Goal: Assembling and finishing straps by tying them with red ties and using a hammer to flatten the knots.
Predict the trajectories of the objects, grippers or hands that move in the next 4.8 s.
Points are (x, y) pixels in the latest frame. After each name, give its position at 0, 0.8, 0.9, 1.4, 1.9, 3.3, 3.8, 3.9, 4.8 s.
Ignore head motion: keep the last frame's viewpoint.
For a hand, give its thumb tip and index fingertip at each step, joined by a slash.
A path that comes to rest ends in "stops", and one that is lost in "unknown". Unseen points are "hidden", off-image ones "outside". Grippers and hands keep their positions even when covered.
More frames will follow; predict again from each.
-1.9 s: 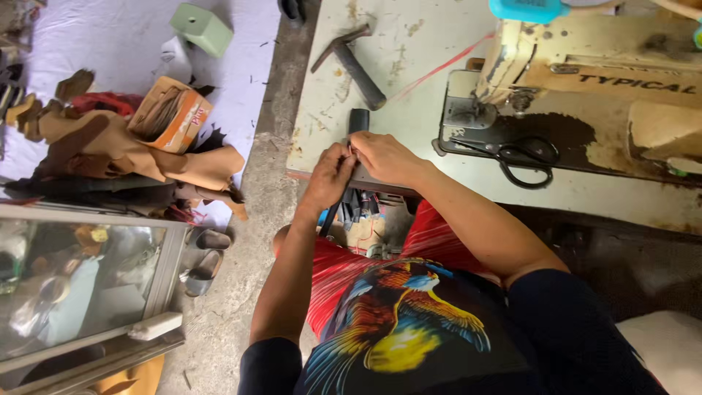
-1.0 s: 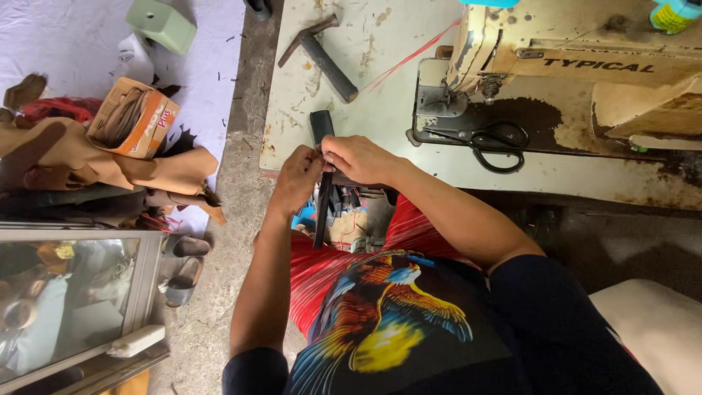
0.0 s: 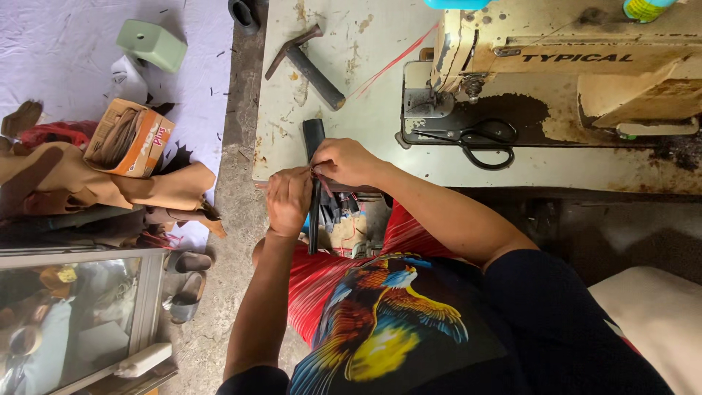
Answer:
black leather strap: (315, 178) (315, 180) (315, 181) (316, 180) (319, 181) (312, 163) (323, 168) (320, 170) (314, 164)
short red plastic tie: (317, 176) (316, 174) (315, 174) (321, 176) (317, 181) (313, 157) (323, 166) (318, 168) hidden
left hand: (305, 175)/(306, 180) (307, 176)/(308, 179) (307, 174)/(306, 179) (307, 180)/(301, 184) (311, 183)/(308, 186) (309, 154)/(303, 153) (317, 160)/(312, 157) (309, 161)/(308, 157) (309, 156)/(306, 161)
right hand: (314, 169)/(313, 167) (317, 167)/(315, 166) (320, 167)/(321, 166) (328, 165)/(333, 166) (323, 182)/(330, 168) (328, 190)/(332, 188) (330, 196)/(333, 194) (329, 193)/(332, 190) (326, 194)/(326, 185)

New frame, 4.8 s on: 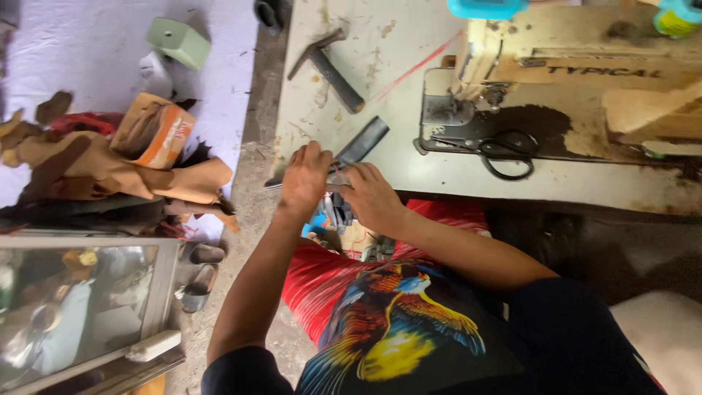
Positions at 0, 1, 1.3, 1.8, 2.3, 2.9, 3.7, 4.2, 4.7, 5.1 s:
black leather strap: (332, 167) (342, 173) (353, 170) stops
left hand: (329, 159)/(325, 164) (339, 177)/(345, 178) (347, 180)/(353, 180) (349, 180)/(350, 178) (346, 172)/(347, 175) (348, 175)/(349, 175) (350, 174)/(357, 176) (351, 176)/(354, 179) (338, 178)/(341, 178) (340, 178)/(342, 177)
right hand: (342, 197)/(343, 189) (343, 192)/(343, 189) (355, 181)/(354, 185) (354, 158)/(355, 167) (359, 176)/(354, 172) (361, 177)/(365, 177) (367, 179)/(363, 174) (367, 176)/(367, 177) (383, 177)/(384, 170) (363, 182)/(366, 163)

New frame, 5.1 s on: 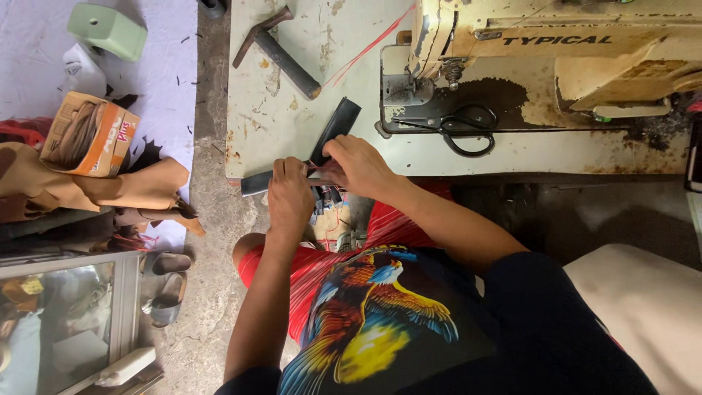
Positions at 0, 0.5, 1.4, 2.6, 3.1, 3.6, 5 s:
black leather strap: (311, 165) (317, 166) (298, 172) (312, 155) (303, 160) (311, 167) (307, 174)
left hand: (300, 172)/(302, 170) (312, 171)/(312, 170) (295, 161)/(290, 166) (288, 161)/(294, 170) (317, 173)/(298, 143) (292, 169)/(296, 173) (299, 176)/(303, 183)
right hand: (325, 174)/(325, 154) (328, 166)/(333, 166) (306, 165)/(312, 170) (320, 148)/(321, 148) (316, 155)/(311, 159) (318, 159)/(321, 162) (316, 170)/(318, 172)

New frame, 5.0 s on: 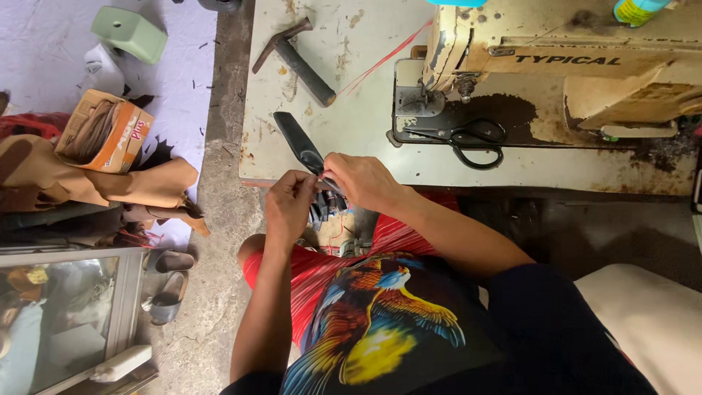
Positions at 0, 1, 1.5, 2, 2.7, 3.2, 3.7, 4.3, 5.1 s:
black leather strap: (320, 176) (313, 169) (315, 162) (321, 161) (327, 168) (330, 165) (331, 164) (332, 168) (337, 167)
short red plastic tie: (320, 178) (315, 171) (315, 161) (320, 157) (327, 163) (328, 157) (330, 158) (332, 164) (337, 166)
left hand: (312, 177)/(316, 184) (313, 172)/(316, 175) (314, 170)/(315, 171) (315, 162)/(314, 168) (321, 159)/(320, 165) (323, 161)/(328, 173) (326, 160)/(327, 170) (324, 162)/(330, 170) (321, 166)/(322, 174)
right hand: (329, 172)/(330, 175) (317, 172)/(320, 171) (318, 151)/(321, 150) (326, 163)/(324, 160) (328, 164)/(329, 164) (338, 159)/(329, 155) (336, 162)/(335, 161) (338, 171)/(336, 163) (347, 162)/(342, 164)

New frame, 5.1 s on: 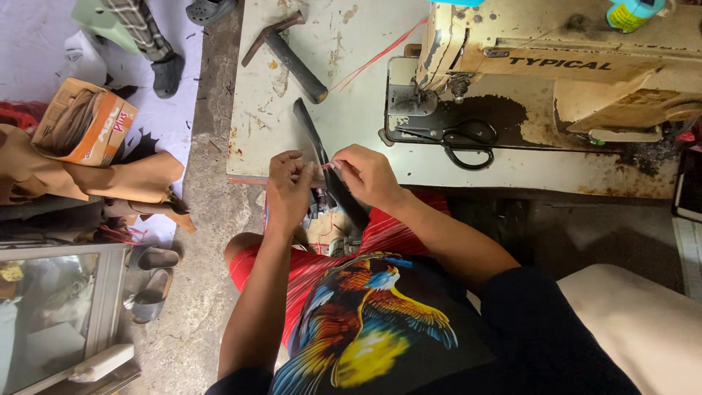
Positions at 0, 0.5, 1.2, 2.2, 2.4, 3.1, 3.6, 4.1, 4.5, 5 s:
black leather strap: (327, 167) (315, 172) (299, 188) (306, 178) (306, 175) (304, 174) (306, 169) (299, 177) (305, 177) (314, 175)
short red plastic tie: (327, 166) (316, 172) (295, 192) (299, 171) (299, 169) (300, 169) (301, 167) (298, 176) (301, 172) (319, 178)
left hand: (310, 165)/(312, 173) (297, 167)/(296, 174) (296, 188)/(300, 187) (294, 174)/(294, 176) (293, 173)/(291, 177) (293, 171)/(299, 174) (295, 169)/(299, 174) (287, 175)/(292, 181) (287, 178)/(291, 186) (278, 185)/(284, 179)
right hand: (337, 162)/(333, 164) (331, 172)/(331, 175) (300, 196)/(304, 199) (304, 169)/(305, 174) (308, 172)/(307, 176) (305, 167)/(308, 170) (303, 169)/(302, 169) (316, 161)/(308, 157) (314, 164)/(309, 165) (316, 185)/(301, 173)

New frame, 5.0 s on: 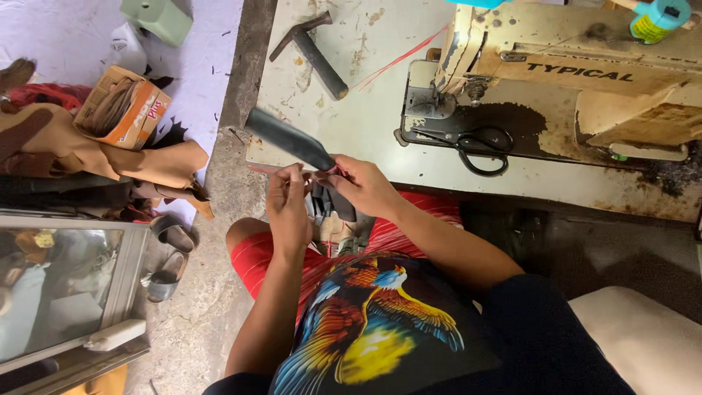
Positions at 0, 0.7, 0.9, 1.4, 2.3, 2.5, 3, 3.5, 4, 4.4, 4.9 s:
black leather strap: (328, 167) (314, 185) (299, 183) (272, 201) (268, 216) (266, 201) (290, 191) (306, 190) (311, 185) (311, 183) (312, 174)
short red plastic tie: (332, 170) (318, 184) (304, 185) (278, 202) (272, 221) (270, 203) (289, 190) (311, 184) (311, 183) (311, 180) (307, 172)
left hand: (293, 174)/(299, 169) (294, 175)/(297, 171) (280, 177)/(284, 178) (257, 190)/(259, 193) (259, 204)/(263, 210) (245, 193)/(253, 196) (269, 186)/(247, 163) (307, 203)/(304, 190) (308, 200)/(307, 196) (311, 196)/(311, 197) (306, 192)/(312, 191)
right hand: (328, 176)/(316, 164) (328, 187)/(321, 195) (332, 166)/(321, 171) (332, 145)/(329, 151) (337, 139)/(342, 173) (301, 211)/(299, 199) (313, 183)/(303, 179) (320, 181)/(321, 189) (324, 166)/(333, 177) (314, 166)/(325, 174) (305, 168)/(306, 164)

